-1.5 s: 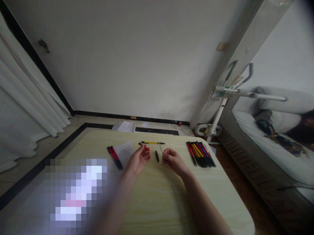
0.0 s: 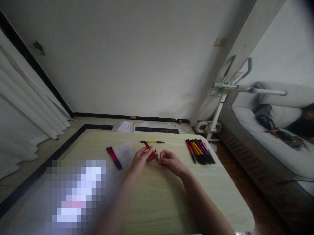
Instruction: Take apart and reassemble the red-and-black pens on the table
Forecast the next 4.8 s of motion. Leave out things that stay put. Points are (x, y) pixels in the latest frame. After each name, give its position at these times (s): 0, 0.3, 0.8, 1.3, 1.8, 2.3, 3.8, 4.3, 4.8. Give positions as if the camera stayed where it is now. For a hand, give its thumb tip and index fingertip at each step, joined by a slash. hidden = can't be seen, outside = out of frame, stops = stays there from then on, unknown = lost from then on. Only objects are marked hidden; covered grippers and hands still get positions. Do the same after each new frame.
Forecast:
red pen barrel: (151, 151) (150, 150) (148, 150) (145, 147) stops
thin ink refill: (158, 159) (157, 159) (156, 157) (152, 152) stops
left hand: (152, 151)/(153, 148) (152, 152)/(153, 150) (148, 149)/(150, 148) (143, 148)/(144, 146) stops
right hand: (159, 162)/(162, 159) (159, 161)/(161, 159) (163, 152)/(162, 154) (161, 159)/(157, 153) (160, 159)/(157, 152) (160, 160)/(158, 154) (163, 157)/(161, 156) (164, 156)/(162, 156) (165, 156)/(164, 158)

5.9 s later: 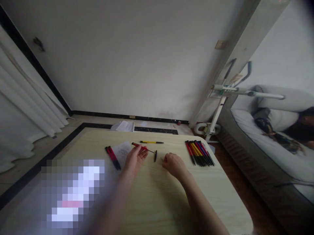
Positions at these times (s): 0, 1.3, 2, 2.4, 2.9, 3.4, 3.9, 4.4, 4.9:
red pen barrel: (141, 147) (142, 147) (147, 148) (150, 150) (143, 147) (142, 147) (140, 147) stops
black pen grip tip: (156, 156) (156, 156) (156, 156) (156, 156) (156, 156) (156, 156) (156, 157) (159, 158) (163, 155)
thin ink refill: (152, 151) (152, 156) (155, 162) (156, 163) (156, 154) (153, 150) (150, 147) stops
left hand: (142, 147)/(142, 146) (145, 147)/(145, 147) (149, 149)/(150, 146) (153, 151)/(154, 149) (147, 148)/(146, 148) (142, 148)/(142, 147) (141, 148)/(141, 146) (141, 148)/(141, 146) (137, 147)/(137, 145)
right hand: (167, 163)/(166, 163) (162, 169)/(160, 170) (162, 173)/(160, 173) (163, 170)/(161, 171) (162, 159)/(161, 159) (165, 152)/(165, 154) (158, 161)/(154, 158) (160, 159)/(158, 158) (165, 155)/(164, 154)

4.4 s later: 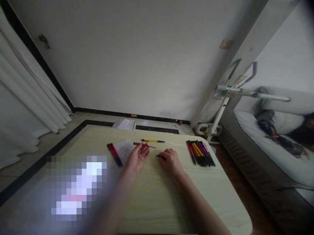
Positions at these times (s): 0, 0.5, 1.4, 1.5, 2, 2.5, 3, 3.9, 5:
red pen barrel: (142, 144) (140, 144) (141, 144) (141, 143) (140, 144) (141, 144) (141, 144) (146, 148) (148, 147)
black pen grip tip: (160, 157) (164, 154) (167, 154) (166, 152) (164, 149) (163, 149) (162, 149) (159, 152) (161, 150)
left hand: (143, 146)/(143, 144) (138, 145)/(138, 143) (140, 145)/(141, 143) (141, 145)/(142, 143) (143, 145)/(143, 144) (144, 145)/(143, 144) (144, 145)/(143, 144) (149, 147)/(149, 148) (152, 148)/(151, 148)
right hand: (161, 158)/(159, 157) (166, 154)/(165, 153) (169, 150)/(170, 151) (170, 149)/(171, 150) (169, 150)/(168, 148) (168, 150)/(167, 149) (168, 150)/(167, 149) (163, 154)/(163, 151) (163, 153)/(163, 152)

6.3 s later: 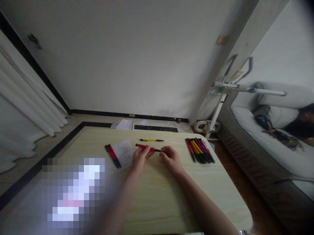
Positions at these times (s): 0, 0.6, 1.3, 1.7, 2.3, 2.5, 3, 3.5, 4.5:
left hand: (150, 148)/(150, 148) (150, 148)/(150, 147) (151, 150)/(152, 150) (148, 148)/(150, 149) (147, 147)/(148, 153) (151, 149)/(152, 150) (152, 151)/(153, 151) (150, 147)/(150, 151) (150, 148)/(151, 154)
right hand: (161, 153)/(162, 151) (162, 152)/(162, 156) (164, 150)/(164, 161) (160, 154)/(159, 154) (161, 155)/(158, 152) (161, 155)/(158, 152) stops

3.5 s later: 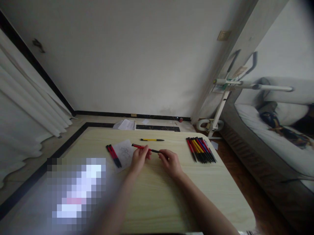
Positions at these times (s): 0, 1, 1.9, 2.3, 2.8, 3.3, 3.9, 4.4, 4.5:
right hand: (160, 155)/(158, 153) (160, 155)/(159, 154) (160, 156)/(159, 154) (160, 155)/(159, 160) (159, 157)/(158, 156) (159, 155)/(157, 156) (160, 155)/(159, 155) (159, 156)/(158, 159) (160, 156)/(159, 160)

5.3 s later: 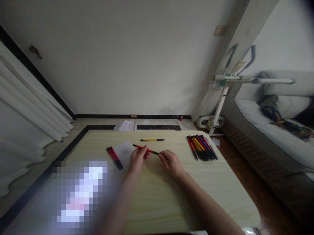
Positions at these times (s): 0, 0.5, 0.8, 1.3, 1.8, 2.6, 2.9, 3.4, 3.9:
red pen barrel: (142, 149) (143, 149) (145, 147) (145, 148) (143, 149) (143, 148) (146, 150) (187, 142) (189, 144)
black pen grip tip: (155, 153) (157, 152) (158, 150) (158, 151) (156, 154) (155, 155) (156, 158) (193, 155) (194, 155)
left hand: (147, 147)/(147, 151) (149, 149)/(150, 150) (141, 144)/(149, 145) (138, 146)/(146, 143) (148, 147)/(150, 150) (149, 148)/(150, 156) (150, 149)/(151, 159) (155, 154)/(158, 158) (156, 155)/(158, 160)
right hand: (160, 156)/(159, 158) (162, 152)/(164, 161) (163, 150)/(161, 157) (163, 152)/(160, 155) (158, 157)/(157, 158) (156, 157)/(154, 156) (154, 159)/(156, 159) (195, 147)/(195, 148) (196, 148)/(197, 149)

